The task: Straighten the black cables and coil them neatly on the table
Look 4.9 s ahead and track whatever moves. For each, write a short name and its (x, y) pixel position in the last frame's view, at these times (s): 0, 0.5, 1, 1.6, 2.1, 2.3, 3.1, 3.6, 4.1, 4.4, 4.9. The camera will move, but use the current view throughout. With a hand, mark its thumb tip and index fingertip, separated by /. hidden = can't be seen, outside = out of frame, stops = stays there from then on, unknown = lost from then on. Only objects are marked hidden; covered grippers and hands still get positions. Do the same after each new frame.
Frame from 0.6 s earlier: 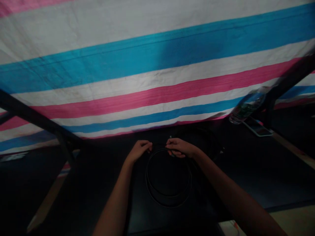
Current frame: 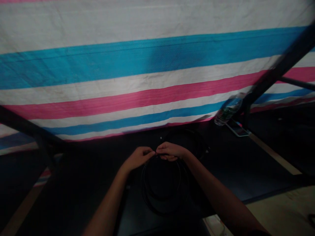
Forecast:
black cable with metal plugs: (162, 182) (167, 174) (168, 179) (171, 184) (171, 181) (173, 176) (173, 179) (172, 176) (168, 172) (167, 172) (169, 179)
left hand: (154, 152)/(153, 157) (130, 145)/(129, 151) (144, 144)/(142, 151) (143, 144)/(137, 153) (143, 144)/(136, 153) (136, 139)/(133, 149) (129, 140)/(125, 150) (129, 139)/(128, 147) (121, 139)/(122, 147) (121, 139)/(121, 147) (162, 155)/(159, 159)
right hand: (155, 153)/(159, 156) (162, 147)/(164, 153) (161, 152)/(163, 156) (160, 170)/(165, 174) (167, 157)/(168, 164) (171, 150)/(173, 157) (166, 152)/(168, 159) (166, 151)/(167, 157) (166, 146)/(166, 152) (163, 147)/(163, 154) (161, 155)/(162, 160)

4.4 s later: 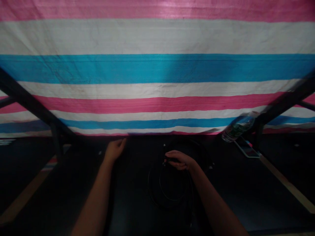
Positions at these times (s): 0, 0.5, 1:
black cable with metal plugs: (166, 181) (168, 189) (167, 183)
left hand: (126, 140)/(125, 147) (164, 162)/(160, 166) (143, 147)/(135, 157)
right hand: (166, 155)/(165, 162) (163, 162)/(163, 168) (164, 160)/(167, 167)

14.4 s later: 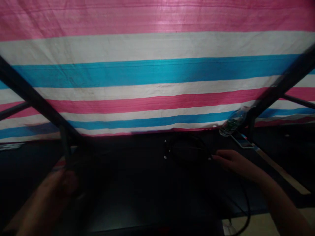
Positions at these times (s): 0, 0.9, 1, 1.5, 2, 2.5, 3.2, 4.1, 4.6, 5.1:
black cable with metal plugs: (162, 152) (137, 193) (137, 191) (156, 186) (156, 178) (161, 178) (172, 170) (145, 211) (155, 205) (137, 183)
left hand: (75, 171)/(68, 179) (165, 196)/(173, 183) (167, 198)/(169, 176) (165, 177)/(165, 157) (142, 148)/(139, 155) (152, 146)/(150, 154) (162, 174)/(158, 192) unknown
right hand: (210, 159)/(219, 165) (163, 170)/(161, 169) (163, 164)/(161, 167) (158, 161)/(167, 170) (186, 158)/(184, 162) (174, 152)/(172, 153) (174, 137)/(171, 128) (117, 169)/(123, 146) (186, 197)/(162, 158) (163, 169)/(157, 167)

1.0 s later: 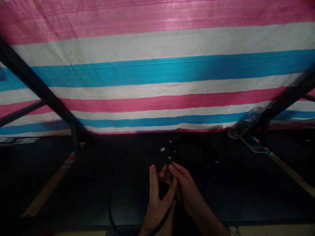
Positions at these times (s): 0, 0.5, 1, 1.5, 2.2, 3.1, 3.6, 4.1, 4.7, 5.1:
black cable with metal plugs: (142, 190) (161, 185) (161, 177) (166, 177) (178, 171) (149, 210) (159, 205) (142, 181) (161, 151) (160, 151)
left hand: (172, 198)/(174, 177) (171, 178)/(171, 157) (147, 147)/(144, 155) (158, 146)/(155, 154) (166, 174)/(162, 192) unknown
right hand: (169, 165)/(167, 167) (164, 161)/(172, 171) (192, 160)/(190, 164) (179, 153)/(177, 154) (180, 137)/(177, 128) (124, 167)/(130, 144) (193, 200)/(168, 158) (169, 169)/(162, 167) (179, 135)/(177, 143) (178, 136)/(174, 141)

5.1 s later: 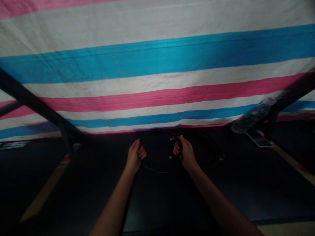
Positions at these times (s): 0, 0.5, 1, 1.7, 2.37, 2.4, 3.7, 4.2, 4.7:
black cable with metal plugs: (160, 151) (160, 148) (155, 154) (146, 164) (144, 162) (144, 162) (137, 164) stops
coiled black cable: (197, 148) (197, 148) (197, 148) (197, 148) (197, 148) (197, 148) (196, 147) (212, 156) (198, 147)
left hand: (141, 140)/(142, 141) (150, 147)/(144, 135) (142, 145)/(140, 138) (136, 149)/(136, 144) (131, 146)/(132, 144) (131, 145)/(132, 144) (127, 142)/(125, 141) (138, 140)/(140, 138) (178, 149)/(178, 142)
right hand: (179, 135)/(175, 139) (178, 140)/(178, 132) (172, 146)/(170, 134) (162, 157)/(158, 148) (161, 155)/(159, 151) (161, 155)/(159, 151) (198, 132)/(195, 130) (207, 132)/(200, 130) (195, 128)/(189, 127)

